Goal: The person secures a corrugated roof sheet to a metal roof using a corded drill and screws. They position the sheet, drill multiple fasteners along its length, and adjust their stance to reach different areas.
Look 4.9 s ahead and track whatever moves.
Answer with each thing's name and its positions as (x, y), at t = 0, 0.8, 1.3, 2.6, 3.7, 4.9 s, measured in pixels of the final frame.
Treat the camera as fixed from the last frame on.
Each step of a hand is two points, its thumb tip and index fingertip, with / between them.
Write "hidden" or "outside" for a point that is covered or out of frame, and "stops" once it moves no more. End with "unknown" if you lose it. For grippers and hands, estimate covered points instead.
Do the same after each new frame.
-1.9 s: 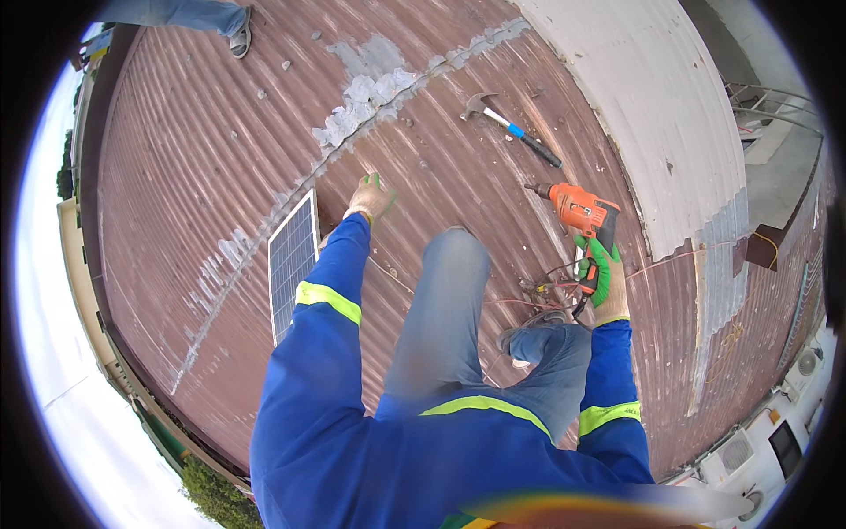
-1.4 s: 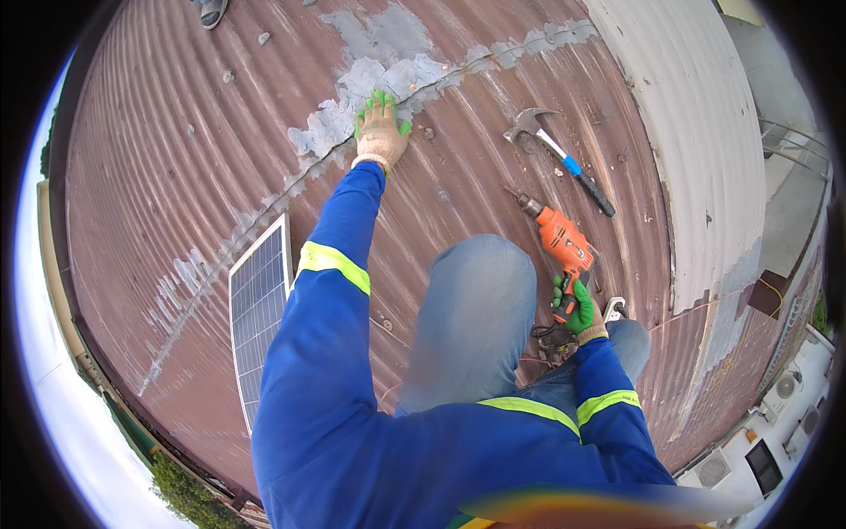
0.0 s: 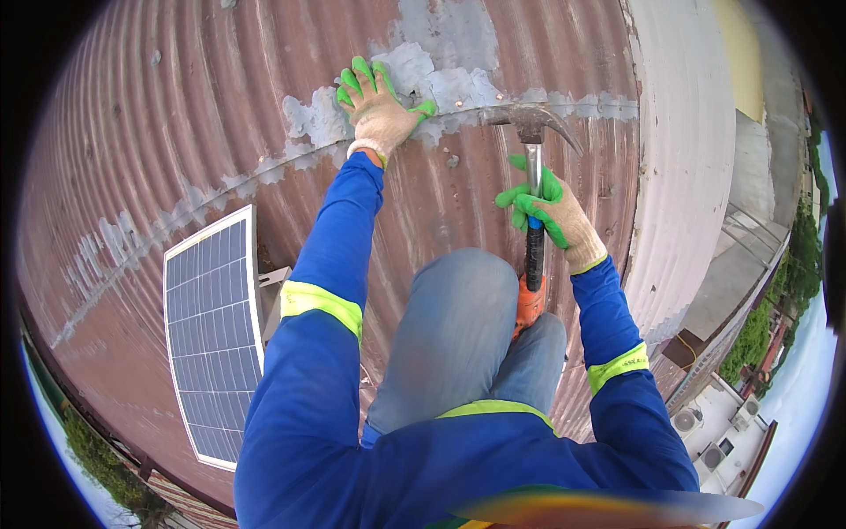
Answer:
claw hammer with blue and black handle: (534, 192) (462, 132) (447, 122) (535, 213) (535, 207) (550, 206)
left hand: (431, 109)/(374, 63) (427, 111)/(374, 64) (426, 110)/(374, 64) (424, 141)/(415, 98) (397, 135)/(412, 104) (409, 125)/(415, 107)
right hand: (522, 195)/(516, 168) (449, 141)/(453, 141) (438, 131)/(456, 125) (525, 222)/(523, 217) (523, 212)/(537, 206) (538, 230)/(558, 208)

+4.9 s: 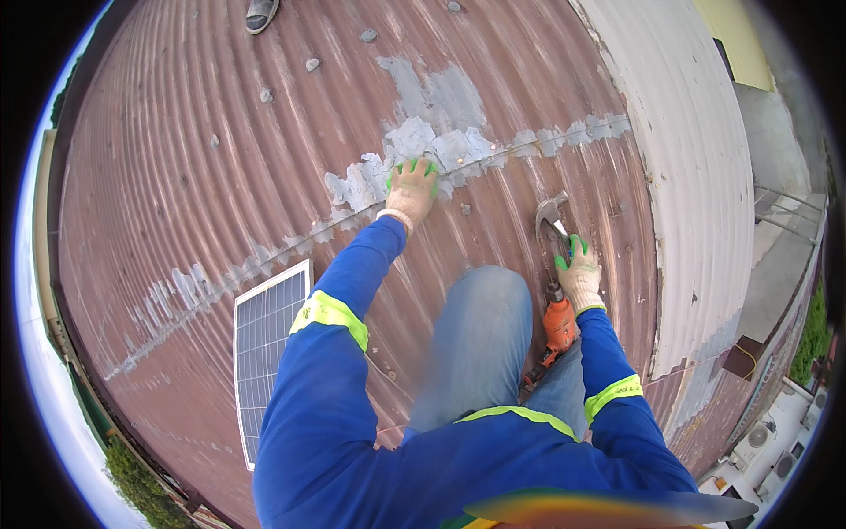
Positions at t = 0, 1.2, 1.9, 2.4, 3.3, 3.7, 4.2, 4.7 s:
orange corded drill: (559, 324) (559, 324) (559, 324) (551, 322) (636, 446) (684, 499) (674, 459) (721, 432)
claw hammer with blue and black handle: (564, 235) (575, 252) stops
left hand: (429, 186)/(432, 170) (425, 162)/(420, 152) (421, 193)/(424, 171) (408, 193)/(419, 164) (463, 421)/(447, 391) (420, 512)/(419, 502) (312, 346)/(258, 217) (248, 108)/(258, 73)
right hand: (559, 261)/(575, 236) (566, 348)/(576, 330) (576, 340)/(585, 327) (534, 344)/(555, 348) (625, 456)/(624, 447) (676, 504)/(673, 498) (663, 473)/(675, 453) (704, 459)/(724, 419)

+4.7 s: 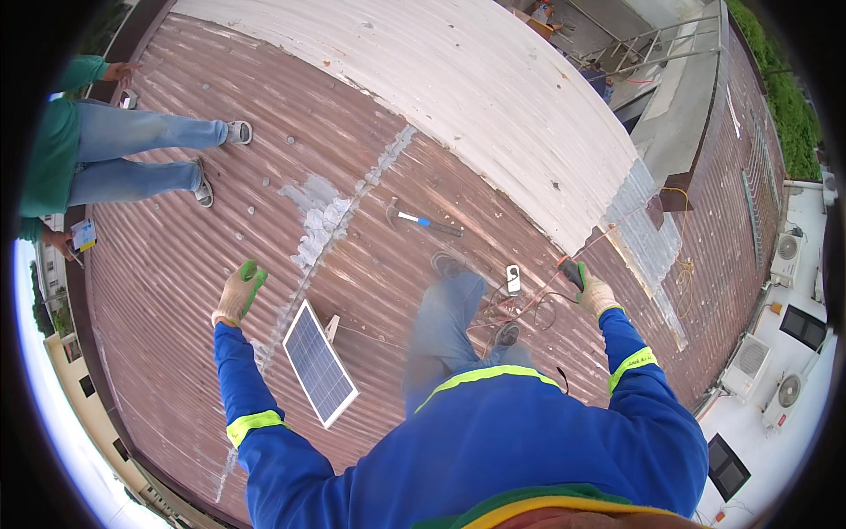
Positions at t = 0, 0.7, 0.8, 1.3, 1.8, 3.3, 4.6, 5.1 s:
orange corded drill: (571, 271) (601, 298) (591, 283) (532, 190) (514, 105) (426, 35) (465, 39) (471, 42)
left hand: (263, 274)/(254, 261) (362, 345)/(364, 339) (359, 332)/(362, 330) (278, 288)/(281, 292) (244, 83)/(247, 92) (308, 19)/(311, 28) outside outside
right hand: (582, 296)/(582, 260) (603, 322)/(612, 297) (592, 312)/(599, 288) (536, 221)/(546, 199) (519, 131)/(540, 116) (419, 58)/(453, 52) (439, 61)/(462, 51) (451, 50)/(479, 56)

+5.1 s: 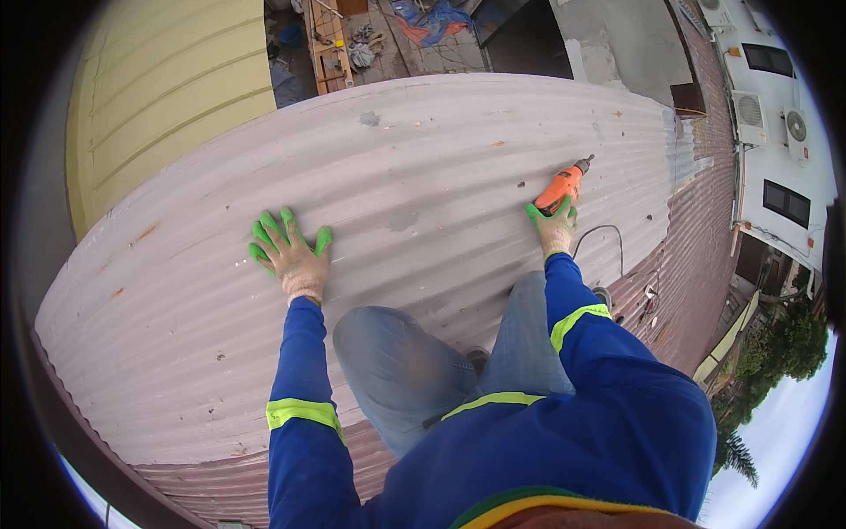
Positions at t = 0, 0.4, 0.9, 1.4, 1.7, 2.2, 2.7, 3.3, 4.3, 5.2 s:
left hand: (325, 231)/(284, 208) (322, 231)/(283, 209) (327, 219)/(290, 192) (420, 97)/(396, 95) (408, 97)/(377, 96) (383, 104)/(347, 100) (415, 83)/(392, 96) (389, 89)/(384, 102) (420, 78)/(419, 99) (410, 126)/(401, 81)
right hand: (530, 212)/(570, 195) (531, 186)/(571, 182) (455, 165)/(486, 144) (452, 170)/(483, 147) (449, 175)/(481, 148) unknown

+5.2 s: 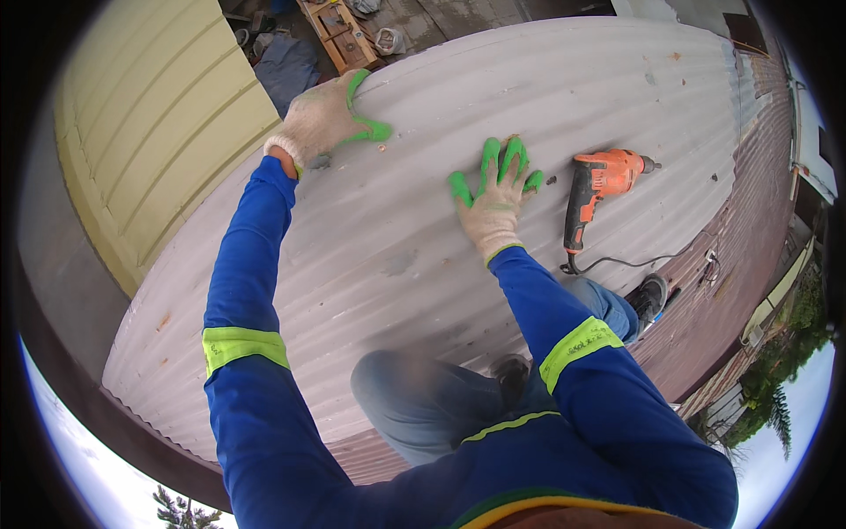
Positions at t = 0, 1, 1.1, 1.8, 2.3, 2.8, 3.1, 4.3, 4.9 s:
left hand: (380, 137)/(356, 72) (414, 187)/(395, 148) (413, 185)/(393, 147) (426, 187)/(400, 148) (435, 186)/(406, 151) (434, 185)/(405, 152) (436, 185)/(407, 152) (437, 186)/(407, 152) (443, 183)/(415, 150)

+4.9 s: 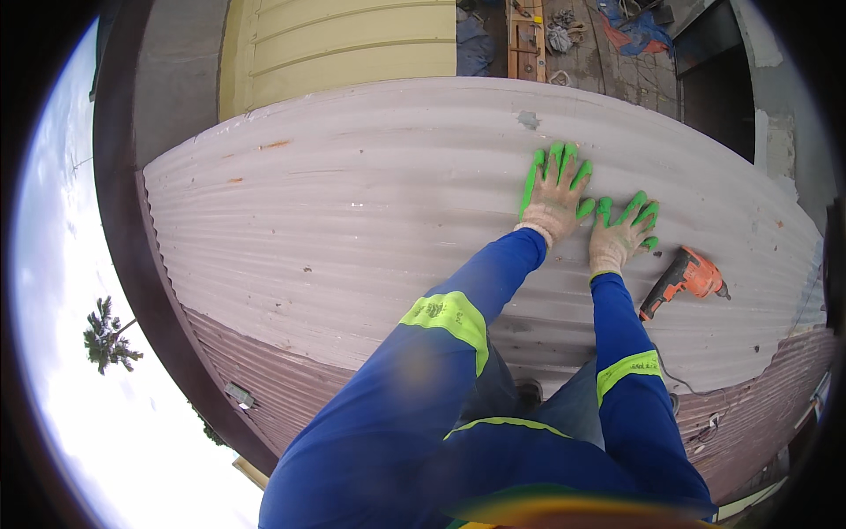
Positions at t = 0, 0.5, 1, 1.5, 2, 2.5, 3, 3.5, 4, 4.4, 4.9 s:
right hand: (604, 200)/(643, 192) (621, 212)/(660, 198) (725, 220)/(741, 236) (717, 205)/(743, 230) (705, 196)/(723, 217) (698, 196)/(713, 208) (697, 195)/(712, 206) unknown

